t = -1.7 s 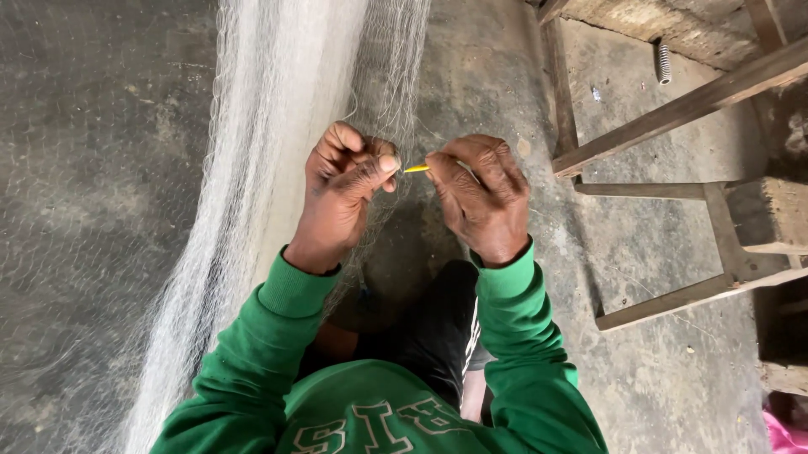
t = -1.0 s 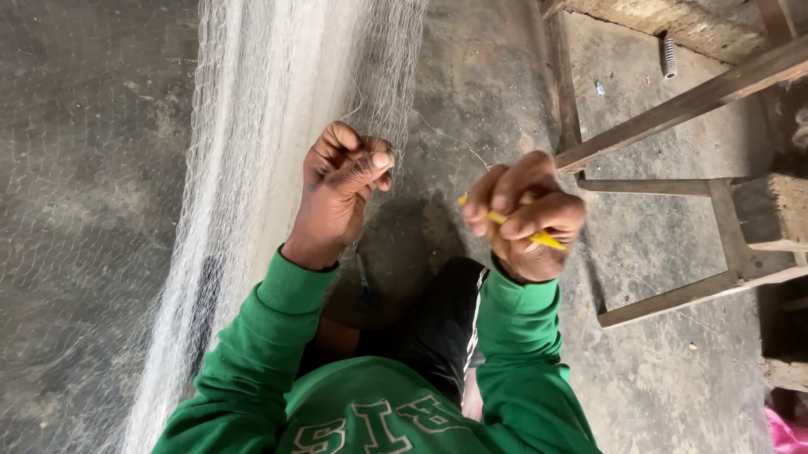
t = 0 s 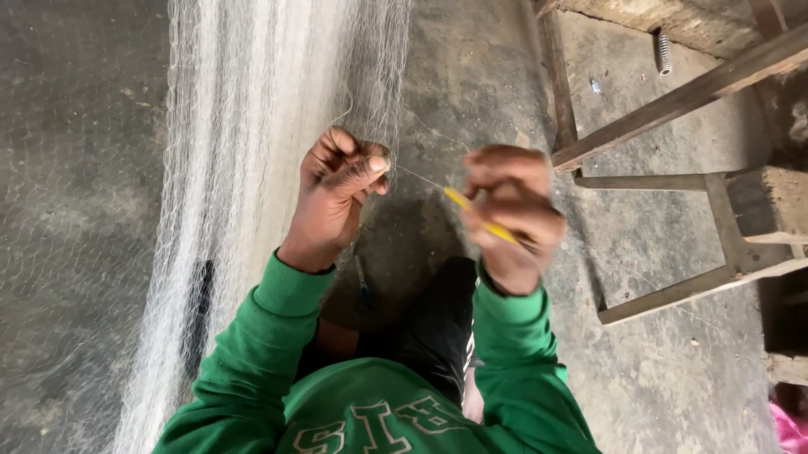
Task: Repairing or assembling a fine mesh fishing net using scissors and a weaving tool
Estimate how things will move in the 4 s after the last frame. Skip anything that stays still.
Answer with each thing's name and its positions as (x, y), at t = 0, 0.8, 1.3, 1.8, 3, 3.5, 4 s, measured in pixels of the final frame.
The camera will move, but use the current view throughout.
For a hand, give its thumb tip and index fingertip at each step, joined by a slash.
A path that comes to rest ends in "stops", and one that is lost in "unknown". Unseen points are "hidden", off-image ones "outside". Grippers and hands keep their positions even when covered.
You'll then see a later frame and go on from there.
yellow netting needle: (484, 221) (412, 282) (363, 274) (423, 193) (772, 176) (466, 164) (440, 117)
left hand: (379, 161)/(350, 154) (374, 163)/(348, 153) (385, 187)/(370, 169) (370, 181)/(355, 172) (382, 168)/(360, 171) (364, 181)/(362, 169) (382, 180)/(384, 170)
right hand: (467, 220)/(470, 222) (385, 297)/(380, 257) (346, 282)/(342, 241) (429, 199)/(417, 182) outside (472, 169)/(471, 151) (451, 125)/(450, 94)

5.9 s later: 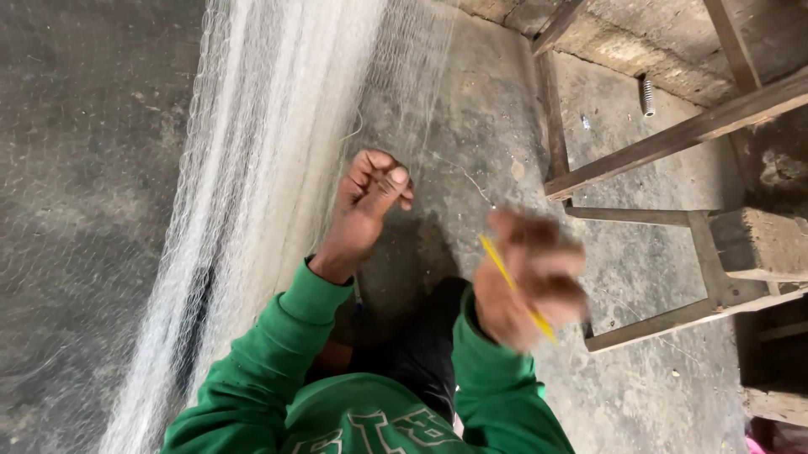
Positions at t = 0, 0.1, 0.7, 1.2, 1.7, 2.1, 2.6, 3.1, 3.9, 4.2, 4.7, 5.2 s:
yellow netting needle: (516, 288) (531, 400) (407, 358) (416, 329) (415, 168) (403, 164) (418, 162) (698, 192) (577, 367) (562, 320) (458, 227) (429, 205)
white fine mesh fishing net: (271, 177) (277, 177) (287, 178) (281, 176) (283, 181) (284, 181) (286, 180) (287, 185) (284, 179) (268, 172) (293, 173) (288, 174)
left hand: (400, 171)/(397, 175) (386, 167)/(387, 177) (374, 170)/(384, 184) (383, 173)/(384, 167) (372, 182)/(384, 159) (368, 180)/(389, 159) (361, 136)/(404, 171) (388, 167)/(382, 172) (375, 175)/(364, 162) (337, 176)/(332, 158) (340, 210)/(362, 179) (349, 216)/(368, 186)
right hand: (514, 212)/(537, 245) (508, 377)/(503, 380) (411, 359)/(395, 354) (434, 313)/(435, 330) (426, 170)/(407, 142) (415, 167)/(394, 142) (422, 156)/(410, 156) (775, 210)/(780, 180) (581, 367)/(567, 368) (567, 326)/(556, 319) (469, 232)/(459, 227) (442, 203)/(437, 205)

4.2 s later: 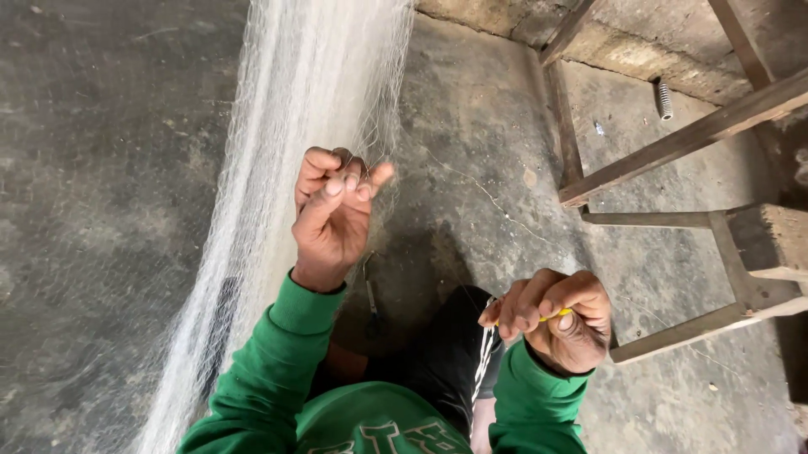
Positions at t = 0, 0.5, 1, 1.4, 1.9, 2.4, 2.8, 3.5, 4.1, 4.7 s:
yellow netting needle: (555, 314) (455, 229) (428, 210) (415, 208) (561, 343) (419, 375) (416, 187) (428, 194) (432, 389) (408, 193)
white fine mesh fishing net: (275, 183) (298, 183) (294, 184) (288, 188) (289, 190) (283, 193) (278, 195) (274, 200) stops
left hand: (338, 185)/(334, 168) (341, 216)/(361, 187) (351, 221)/(368, 193) (353, 218)/(373, 190) (401, 230)/(384, 203) (399, 204)/(403, 207) (381, 189)/(394, 196) (383, 182)/(398, 189) (408, 209)/(374, 202) (378, 181)/(386, 200)
right hand: (561, 321)/(549, 313) (465, 234)/(456, 229) (441, 207)/(435, 209) (419, 206)/(423, 196) (569, 352)/(576, 361) (443, 351)/(432, 352) (422, 186)/(432, 198) (420, 194)/(415, 185) (455, 363)/(423, 367) (411, 193)/(416, 198)

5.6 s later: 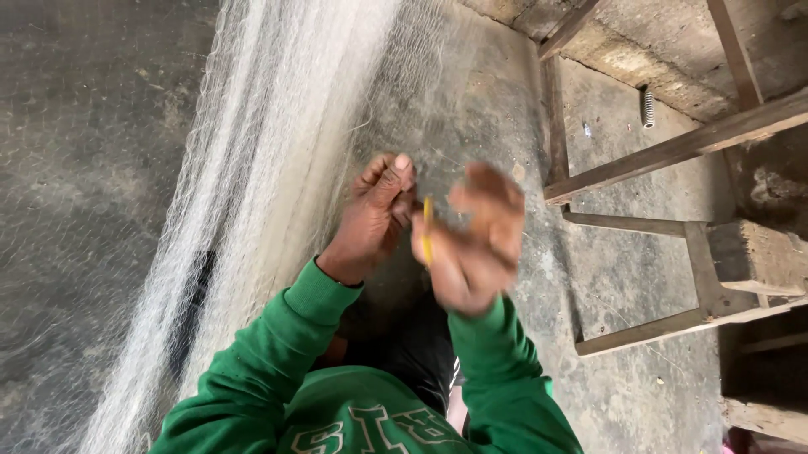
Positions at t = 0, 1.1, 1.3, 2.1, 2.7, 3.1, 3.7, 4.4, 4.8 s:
yellow netting needle: (428, 230) (430, 208) (417, 187) (395, 317) (393, 245) (401, 255) (401, 255) (391, 249) (388, 256)
blue-handled scissors: (366, 297) (366, 297) (366, 297) (366, 297) (366, 297) (366, 297) (363, 283) (367, 341) (418, 383)
white fine mesh fishing net: (271, 179) (273, 179) (276, 180) (285, 174) (314, 166) (316, 168) (318, 170) (299, 171) (298, 178)
left hand: (402, 161)/(404, 177) (411, 205)/(390, 195) (419, 202)/(409, 197) (373, 207)/(388, 190) (328, 199)/(386, 225) (344, 202)/(380, 234) (346, 197)/(378, 234) (333, 185)/(371, 226) (327, 184)/(368, 230)
right hand: (418, 239)/(414, 228) (418, 206)/(431, 197) (430, 187)/(425, 185) (397, 337)/(399, 329) (416, 271)/(417, 273) (379, 263)/(382, 261) (360, 287)/(364, 285) (363, 341)/(364, 340) (408, 387)/(379, 382)

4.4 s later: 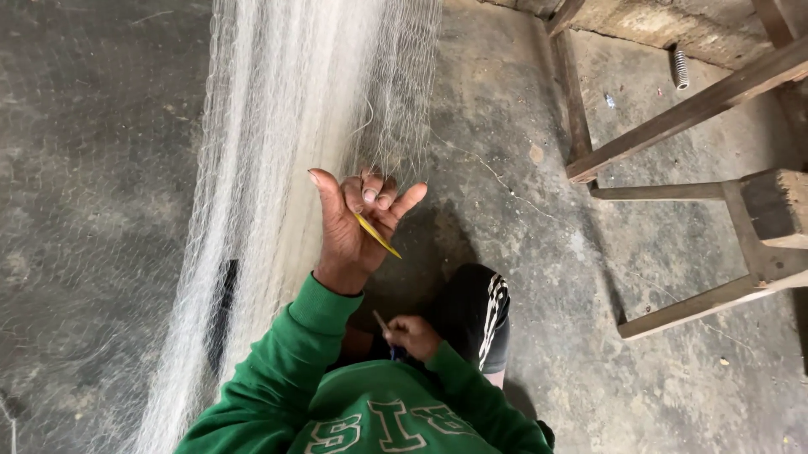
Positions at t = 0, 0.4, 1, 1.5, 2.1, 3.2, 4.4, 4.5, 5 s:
yellow netting needle: (376, 235) (372, 240) (365, 241) (362, 242) (359, 243) (361, 237) (365, 246) (365, 245) (356, 236)
blue-handled scissors: (388, 334) (434, 370) (469, 290) (414, 244) (411, 238) (448, 254) (428, 205) (429, 204) (459, 214)
white fine mesh fishing net: (280, 170) (278, 176) (269, 184) (260, 192) (262, 196) (265, 197) (280, 195) (280, 195) (272, 196)
left hand: (315, 180)/(354, 214) (307, 179)/(349, 217) (297, 182)/(343, 223) (294, 183)/(340, 224) (292, 189)/(337, 228) (308, 173)/(347, 216) (321, 171)/(354, 223) (321, 171)/(354, 223) (308, 164)/(341, 214)
right hand: (385, 335)/(387, 334) (426, 375)/(399, 372) (490, 331)/(449, 298) (433, 271)/(416, 251) (433, 264)/(425, 251) (458, 297)/(455, 243) (467, 212)/(465, 191) (469, 211)/(466, 191) (457, 215)/(472, 194)

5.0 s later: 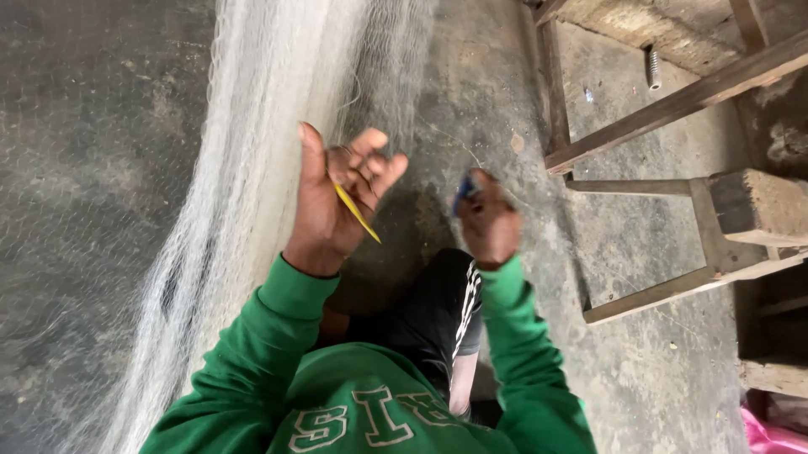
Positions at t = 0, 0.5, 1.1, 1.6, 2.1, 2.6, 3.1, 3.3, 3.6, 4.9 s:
yellow netting needle: (355, 212) (432, 233) (571, 240) (531, 215) (534, 220) (536, 223) (538, 226) (534, 221) (517, 227) hidden
blue-handled scissors: (465, 193) (379, 251) hidden hidden hidden (367, 278) stops
white fine mesh fishing net: (265, 164) (331, 227) (390, 247) (360, 237) (310, 243) (274, 248) (257, 252) (255, 247) (252, 246) (247, 284)
left hand: (304, 131)/(340, 188) (432, 149)/(465, 174) (642, 173)/(628, 183) (595, 166)/(594, 172) unknown
right hand: (453, 197)/(468, 175) (366, 271)/(365, 258) (364, 267)/(364, 265) (367, 268)/(371, 267) (360, 287)/(364, 280) (360, 266)/(355, 259) (447, 225)/(433, 197) (438, 230)/(423, 201) (456, 231)/(461, 226) (471, 221)/(460, 225)

